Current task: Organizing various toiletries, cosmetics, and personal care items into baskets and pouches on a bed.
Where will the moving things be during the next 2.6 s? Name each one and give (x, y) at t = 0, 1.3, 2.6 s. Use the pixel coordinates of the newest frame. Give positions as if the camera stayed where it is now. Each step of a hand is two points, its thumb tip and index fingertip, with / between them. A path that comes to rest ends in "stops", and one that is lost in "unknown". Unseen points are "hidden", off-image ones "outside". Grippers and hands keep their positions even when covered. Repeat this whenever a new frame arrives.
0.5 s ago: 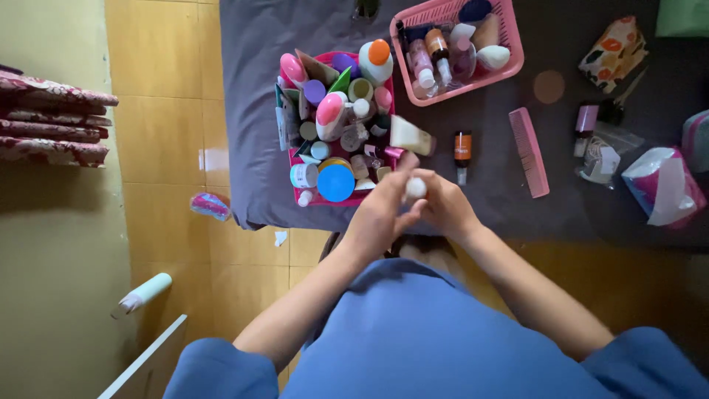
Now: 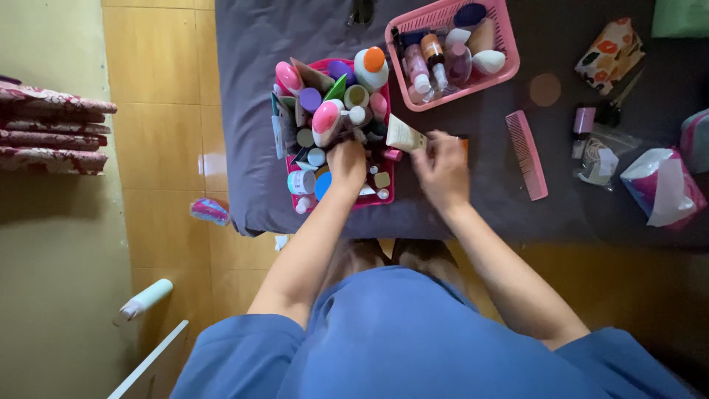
left hand: (359, 151)/(358, 154) (363, 126)/(361, 139) (406, 195)/(401, 166)
right hand: (415, 151)/(432, 136) (386, 148)/(382, 127) (410, 191)/(408, 170)

